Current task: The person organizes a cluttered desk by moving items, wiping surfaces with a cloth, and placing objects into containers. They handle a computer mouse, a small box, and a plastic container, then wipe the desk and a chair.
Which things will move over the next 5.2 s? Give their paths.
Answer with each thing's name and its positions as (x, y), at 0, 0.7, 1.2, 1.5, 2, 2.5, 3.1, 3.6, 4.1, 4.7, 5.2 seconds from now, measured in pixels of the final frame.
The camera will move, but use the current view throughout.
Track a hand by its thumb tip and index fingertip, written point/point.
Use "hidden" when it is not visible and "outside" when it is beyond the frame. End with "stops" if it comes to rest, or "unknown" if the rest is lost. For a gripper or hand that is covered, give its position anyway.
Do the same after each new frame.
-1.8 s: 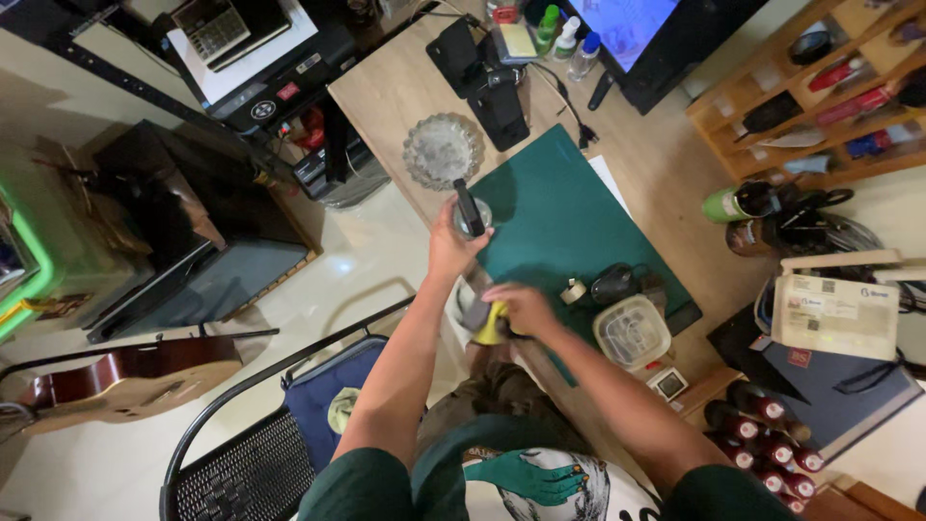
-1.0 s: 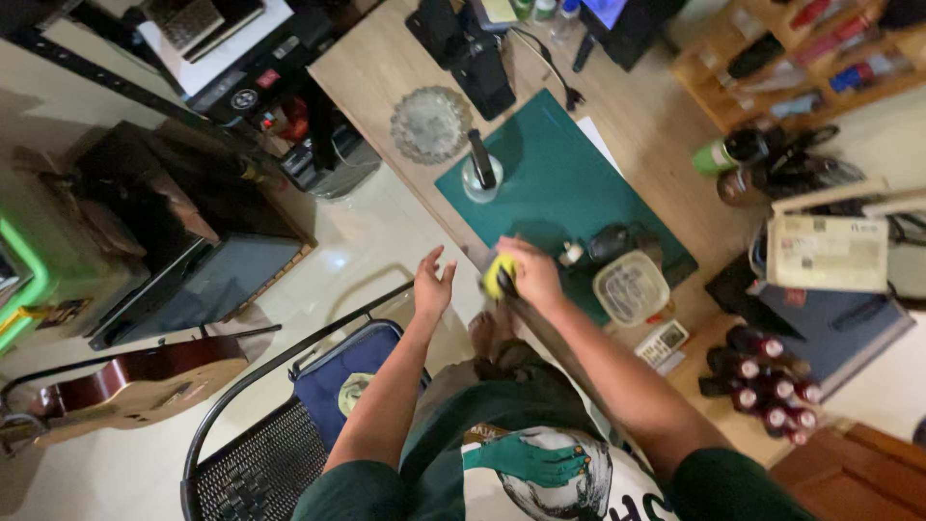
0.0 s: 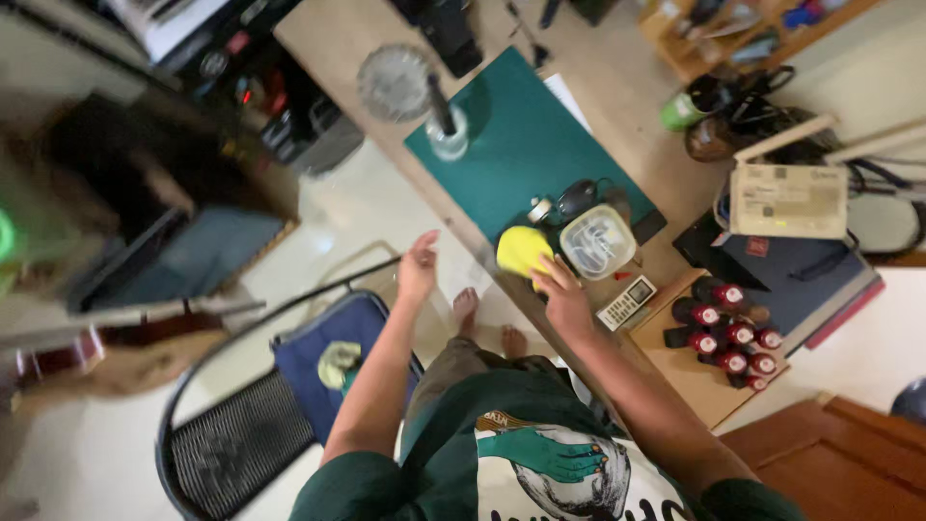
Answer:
yellow cleaning cloth: (522, 252) (563, 257) (563, 257) (563, 257) (563, 257) hidden hidden hidden hidden hidden hidden
small flat red and white box: (422, 304) (422, 304) (422, 304) (422, 304) (422, 304) (418, 308) (433, 298) (419, 305) (413, 345) (417, 365) (413, 367)
black metal chair with blue cushion: (297, 391) (297, 391) (340, 419) (349, 414) (334, 419) (333, 468) (345, 473) stops
left hand: (431, 254)/(436, 234) (430, 371)/(419, 361) (458, 376)/(440, 360) (457, 336)/(453, 329) (418, 327)/(416, 328) (405, 370)/(400, 376) (390, 362)/(385, 363) (443, 306)/(436, 308) (423, 341)/(421, 335) (432, 365)/(432, 362) (430, 369)/(429, 365)
right hand: (555, 294)/(538, 280) (554, 292)/(537, 284) (473, 341)/(467, 338) (471, 315)/(463, 312) (479, 316)/(472, 312) (449, 301)/(446, 299) (450, 289)/(440, 279) (444, 290)/(420, 289) (431, 331)/(410, 337) (406, 352)/(396, 355) (404, 336)/(401, 337)

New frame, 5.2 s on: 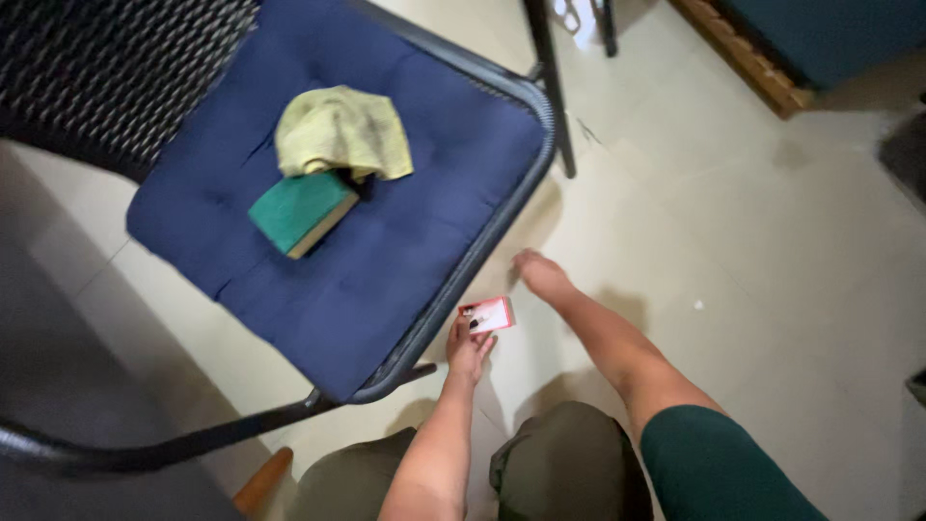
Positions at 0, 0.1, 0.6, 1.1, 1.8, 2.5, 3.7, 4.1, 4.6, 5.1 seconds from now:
small flat red and white box: (488, 316) (497, 314) (564, 298) (584, 292) (576, 255) (567, 207) (727, 250) hidden hidden hidden
small black stick: (552, 261) (549, 260) (580, 282) (617, 309) (606, 256) (595, 203) (871, 264) hidden hidden hidden
thin metal tweezers: (587, 130) (587, 130) (587, 130) (587, 130) (587, 130) (587, 130) (802, 245) hidden hidden hidden
left hand: (462, 318)/(467, 311) (472, 313)/(477, 308) (538, 289)/(542, 283) (555, 277)/(563, 275) (561, 240)/(569, 238) (537, 206)/(542, 204) (666, 234)/(669, 230) outside outside outside
right hand: (520, 267)/(516, 260) (548, 264)/(549, 265) (583, 289)/(584, 280) (703, 327)/(706, 312) (598, 261)/(582, 242) (596, 170)/(596, 164) (780, 263)/(797, 256) outside unknown

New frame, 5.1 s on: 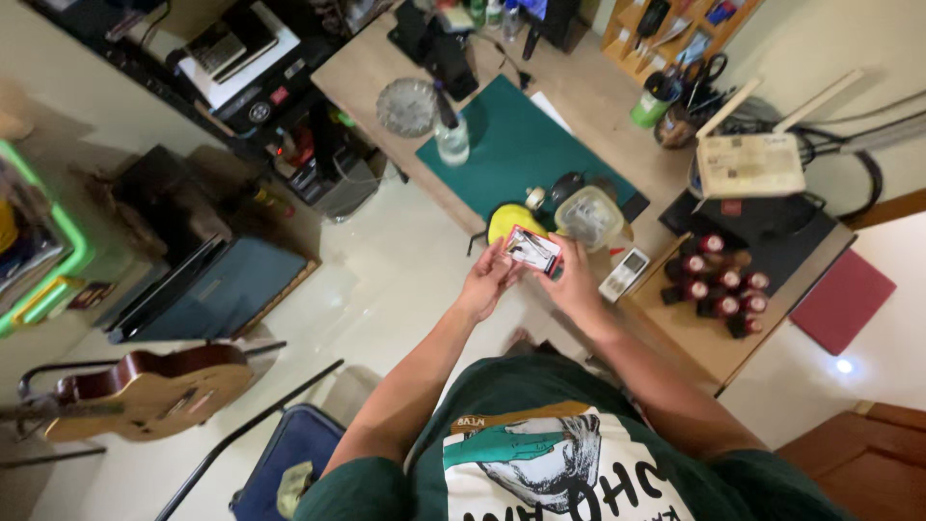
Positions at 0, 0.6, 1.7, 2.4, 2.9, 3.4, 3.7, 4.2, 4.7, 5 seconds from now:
yellow cleaning cloth: (509, 223) (509, 223) (509, 223) (509, 223) (509, 223) (509, 223) (509, 223) (509, 223) (551, 262) (567, 266)
small flat red and white box: (532, 250) (494, 233) (511, 202) stops
yellowish plastic container of cables: (589, 220) (589, 220) (624, 238) (637, 245) (629, 249) (610, 243) (603, 244) (541, 247) (477, 235) (494, 237)
translucent plastic lid: (589, 217) (569, 266) (581, 270) (588, 251) (591, 258) (648, 223) (643, 230) (634, 223) stops
left hand: (505, 257)/(508, 243) (480, 227)/(483, 227) (542, 308)/(538, 256) (570, 270)/(560, 249) (557, 257)/(560, 245) (547, 259)/(547, 253) (544, 269)/(543, 267) (496, 281)/(496, 277) (446, 260)/(450, 260) (465, 259)/(469, 257)
right hand: (534, 274)/(549, 235) (574, 261)/(584, 243) (579, 265)/(588, 237) (582, 261)/(592, 235) (585, 262)/(593, 240) (669, 227)/(682, 217) (657, 234)/(667, 226) (576, 228)/(574, 223) (565, 296)/(552, 291) (562, 248)/(560, 246)

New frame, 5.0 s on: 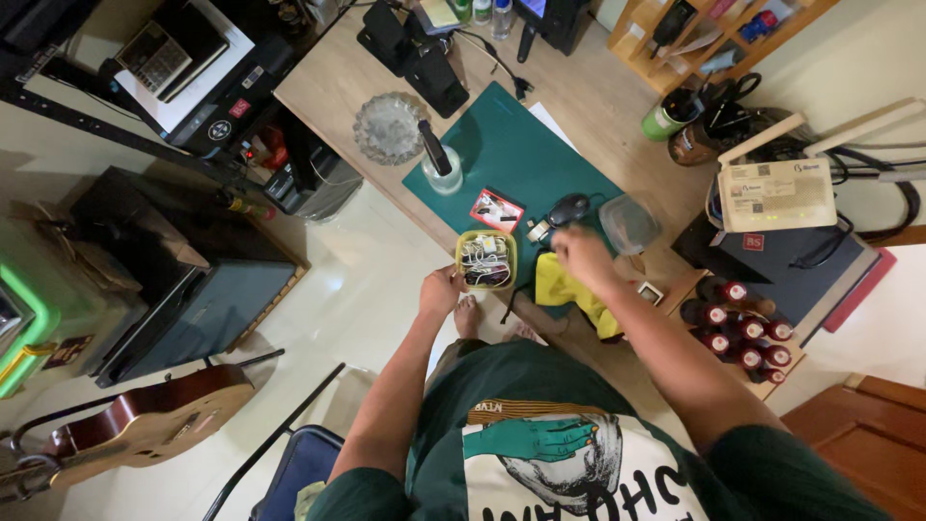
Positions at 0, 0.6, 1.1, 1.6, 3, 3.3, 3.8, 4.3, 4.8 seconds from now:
small roll of tape: (538, 230) (561, 220) (576, 227) (594, 234) stops
left hand: (459, 275)/(463, 271) (469, 275)/(467, 265) (491, 268)/(496, 246) (471, 271)/(464, 243) (465, 251)/(469, 234) (467, 247)/(471, 231) (480, 233)/(483, 224) (480, 239)/(483, 227) (463, 259)/(468, 246)
right hand: (559, 248)/(557, 246) (561, 224)/(568, 214) (572, 229)/(580, 212) (517, 219)/(519, 216) (522, 225)/(524, 216) (517, 227)/(520, 219) (526, 224)/(525, 218) (513, 230)/(510, 223) (511, 229)/(511, 214)

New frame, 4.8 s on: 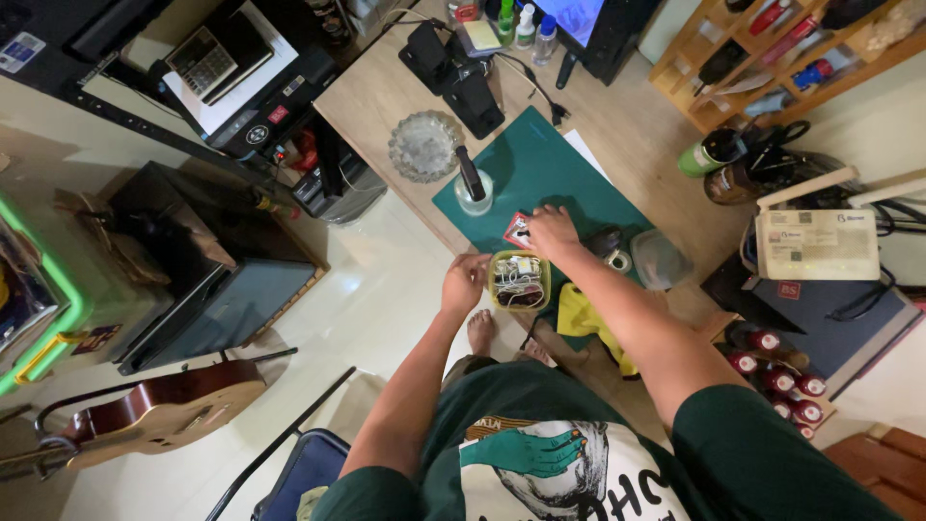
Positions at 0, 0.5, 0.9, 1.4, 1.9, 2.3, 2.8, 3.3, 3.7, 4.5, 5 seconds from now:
translucent plastic lid: (660, 259) (660, 259) (660, 259) (660, 259) (660, 259) (660, 259) (660, 259) (660, 259) (665, 232) (555, 255) (522, 279)
left hand: (482, 269)/(488, 257) (487, 274)/(493, 261) (488, 273)/(492, 259) (488, 268)/(496, 255) (505, 260)/(517, 249) (504, 253)/(507, 249) (511, 270)/(509, 256) (499, 285)/(500, 252) (491, 287)/(483, 256) (476, 281)/(472, 267) (484, 284)/(477, 270)
right hand: (532, 243)/(533, 228) (532, 242)/(530, 235) (532, 236)/(533, 230) (519, 254)/(518, 241) (528, 267)/(529, 258) (526, 274)/(528, 264) (528, 269)/(531, 259) (631, 248)/(627, 242) (627, 259)/(649, 230) (551, 250)/(551, 245) (527, 314)/(517, 302)

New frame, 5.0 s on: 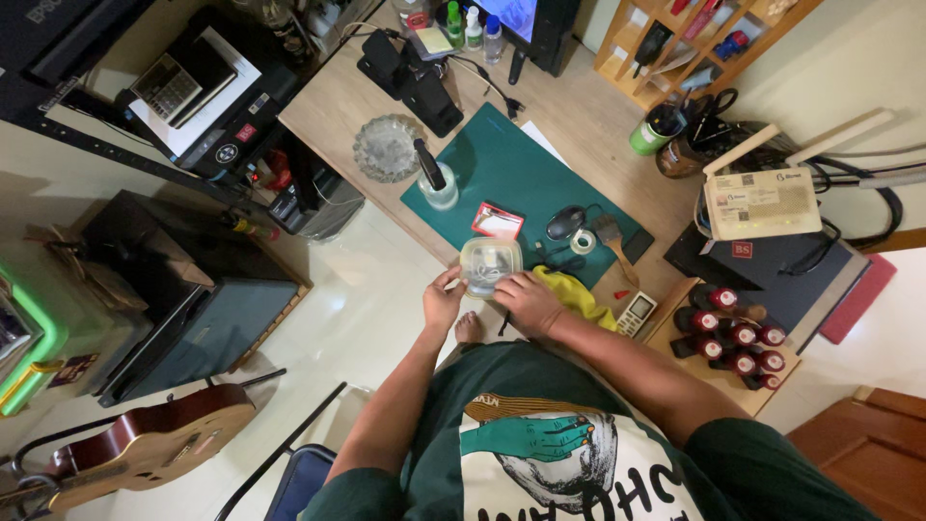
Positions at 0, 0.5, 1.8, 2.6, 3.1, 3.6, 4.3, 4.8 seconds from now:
yellow cleaning cloth: (574, 297) (574, 297) (574, 297) (574, 297) (574, 297) (574, 297) (578, 268) (556, 211)
yellowish plastic container of cables: (491, 269) (490, 272) (509, 279) (521, 275) (530, 256) (537, 258) (524, 244) (526, 251)
translucent plastic lid: (491, 263) (491, 268) (512, 276) (530, 272) (541, 253) (549, 255) (533, 242) (532, 249)
left hand: (465, 282)/(458, 270) (466, 282)/(464, 272) (482, 277)/(482, 277) (490, 240)/(501, 247) (492, 229)/(504, 226) (492, 230)/(520, 230) (479, 219)/(517, 215) (478, 224)/(511, 216)
right hand: (506, 306)/(495, 295) (506, 294)/(506, 259) (533, 250)/(523, 254) (543, 246)/(535, 250) (556, 241)/(559, 237) (584, 266)/(608, 245) (575, 274)/(598, 261) (543, 219)/(550, 181)

